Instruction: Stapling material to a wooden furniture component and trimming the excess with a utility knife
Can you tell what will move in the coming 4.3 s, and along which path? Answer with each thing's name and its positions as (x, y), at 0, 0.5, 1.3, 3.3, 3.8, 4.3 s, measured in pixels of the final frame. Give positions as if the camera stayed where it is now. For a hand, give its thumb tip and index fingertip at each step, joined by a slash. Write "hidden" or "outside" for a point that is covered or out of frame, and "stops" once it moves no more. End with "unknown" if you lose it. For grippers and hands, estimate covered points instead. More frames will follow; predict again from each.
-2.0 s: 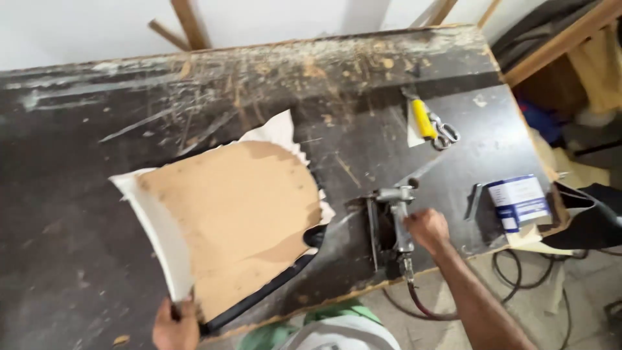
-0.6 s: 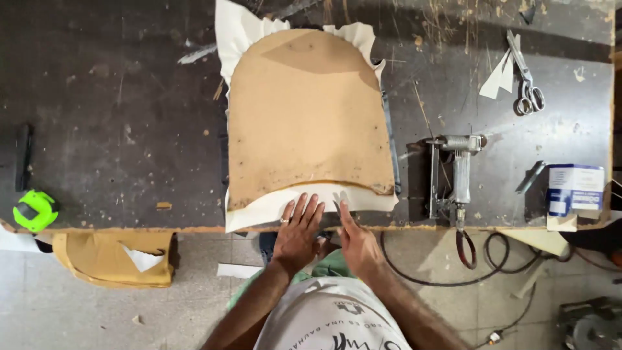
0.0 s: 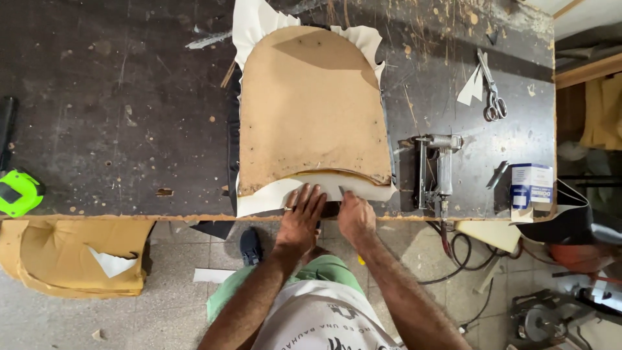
wooden seat panel with black vinyl cover: (313, 112) (315, 113) (313, 117) (316, 110) (308, 126) (312, 120)
yellow utility knife: (352, 224) (356, 246) (321, 250) hidden (407, 173) (407, 173)
left hand: (318, 232)/(324, 195) (318, 228)/(326, 195) (282, 228)/(285, 203) (287, 177)/(287, 176) (301, 207)/(298, 207) (319, 179)/(306, 183)
right hand: (342, 201)/(345, 201) (342, 201)/(344, 201) (303, 204)/(306, 205) (322, 173)/(323, 174) (336, 205)/(340, 204) (338, 176)/(348, 181)

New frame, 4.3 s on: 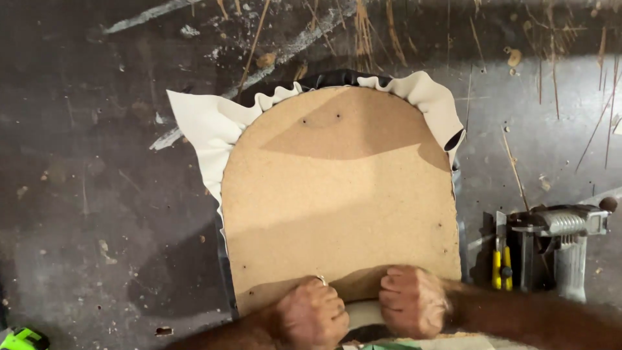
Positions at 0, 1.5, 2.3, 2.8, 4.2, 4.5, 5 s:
pneumatic staple gun with hose: (559, 248) (555, 252) (406, 320) (360, 336) (588, 267) stops
left hand: (350, 315)/(331, 322) (357, 283)/(333, 197) (353, 277)/(330, 196) (349, 280)/(330, 199) (382, 266)/(380, 201) (448, 272)/(453, 222) (446, 278)/(461, 224)
right hand: (376, 320)/(394, 314) (566, 273)/(577, 257) (394, 341)/(396, 335) outside (419, 319)/(414, 326) (442, 311)/(435, 311) (440, 301)/(423, 285)

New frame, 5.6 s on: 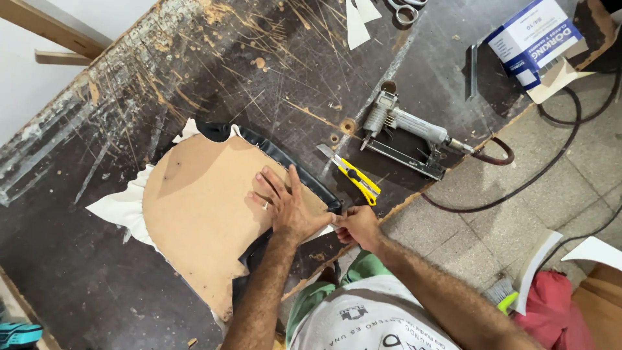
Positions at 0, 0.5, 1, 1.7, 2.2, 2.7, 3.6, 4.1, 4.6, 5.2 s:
pneumatic staple gun with hose: (408, 131) (408, 131) (408, 131) (408, 131) (412, 149) (368, 236) (358, 232) (358, 235) (353, 237) (351, 234)
left hand: (337, 218)/(288, 167) (334, 218)/(300, 171) (327, 214)/(300, 172) (320, 219)/(316, 182) (325, 217)/(316, 184) (322, 217)/(317, 183) (307, 243)/(306, 231) (315, 235)/(304, 229) (312, 230)/(298, 234) (305, 223)/(294, 188)
right hand: (331, 219)/(340, 224) (331, 223)/(336, 235) (331, 223)/(335, 235) (336, 211)/(340, 219) (411, 163)/(426, 137) (377, 253)/(370, 244) (364, 252)/(368, 245) (364, 251)/(366, 246) (362, 256)/(357, 242) (350, 255)/(356, 250)

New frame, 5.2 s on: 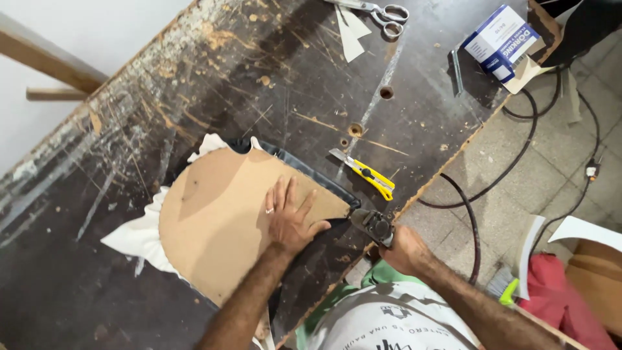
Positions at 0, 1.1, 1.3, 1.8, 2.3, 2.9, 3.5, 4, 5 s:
wooden seat panel with black vinyl cover: (243, 222) (248, 218) (244, 220) (252, 211) (247, 223) (254, 213) (248, 216) (248, 211) (251, 210)
pneumatic staple gun with hose: (375, 228) (376, 215) (366, 162) (398, 132) stops
left hand: (330, 224)/(314, 191) (320, 211)/(313, 191) (258, 244)/(248, 233) (269, 293)/(244, 296) (302, 328)/(297, 289) (329, 315)/(311, 277) (324, 308)/(310, 273) (323, 298)/(309, 270) (309, 299)/(305, 272)
right hand: (378, 248)/(381, 244) (380, 243)/(383, 233) (377, 190)/(367, 160) (341, 255)/(336, 250) (338, 343)/(332, 319) (326, 302)/(337, 302) (332, 293)/(345, 305) (333, 296)/(345, 307) (324, 304)/(337, 312)

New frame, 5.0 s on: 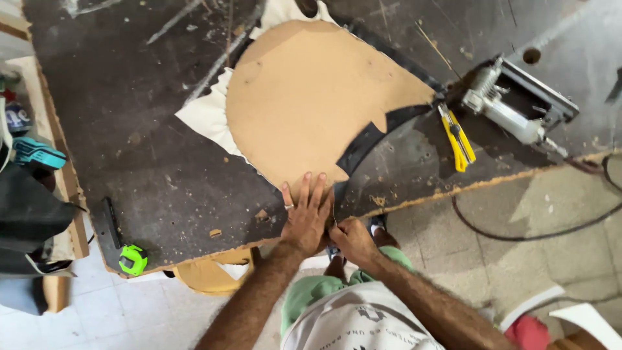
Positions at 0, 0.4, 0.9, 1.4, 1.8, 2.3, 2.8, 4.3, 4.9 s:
wooden seat panel with black vinyl cover: (316, 102) (309, 98) (311, 96) (309, 99) (308, 106) (302, 109) (302, 108) (309, 112) (311, 111)
pneumatic staple gun with hose: (515, 105) (515, 105) (494, 132) (370, 239) (370, 238) (372, 230) (377, 201) (551, 106) (541, 111)
left hand: (324, 213)/(336, 186) (332, 218)/(336, 187) (341, 228)/(335, 187) (321, 209)/(333, 184) (327, 207)/(328, 183) (331, 225)/(319, 184) (335, 227)/(315, 180) (355, 178)/(341, 147) (278, 119)/(233, 97)
right hand: (331, 228)/(338, 241) (431, 161)/(432, 146) (489, 162)/(495, 146) (377, 262)/(372, 254) (377, 263)/(380, 258) (374, 248)/(363, 222) (379, 227)/(392, 223) (526, 83)/(526, 74) (448, 150)/(459, 136)

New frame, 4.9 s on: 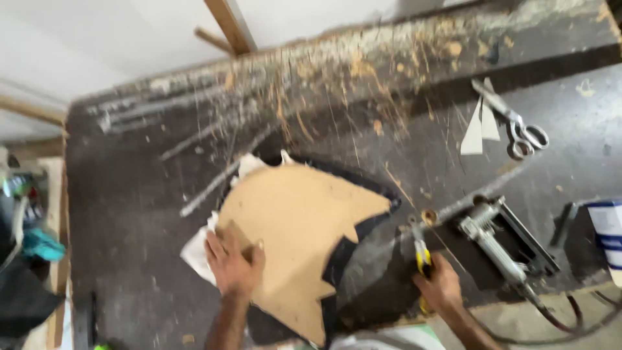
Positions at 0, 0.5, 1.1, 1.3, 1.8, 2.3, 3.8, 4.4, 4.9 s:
wooden seat panel with black vinyl cover: (292, 238) (302, 251) (309, 254) (308, 249) stops
yellow utility knife: (422, 261) (317, 211) (279, 206) (278, 208) (274, 209) (267, 202) (261, 222) (257, 220) (263, 221)
left hand: (261, 244)/(225, 223) (284, 299)/(258, 283) (259, 197)/(258, 200) (257, 195)/(256, 198) (254, 195)/(254, 196) (254, 195)/(254, 198) (245, 190)/(247, 191) (244, 222)/(225, 197) (235, 213)/(238, 206)
right hand: (418, 276)/(428, 263) (321, 228)/(321, 204) (285, 221)/(283, 202) (282, 223)/(281, 203) (279, 223)/(277, 207) (274, 218)/(272, 203) (264, 235)/(261, 220) (265, 238)/(261, 220) (268, 238)/(265, 216)

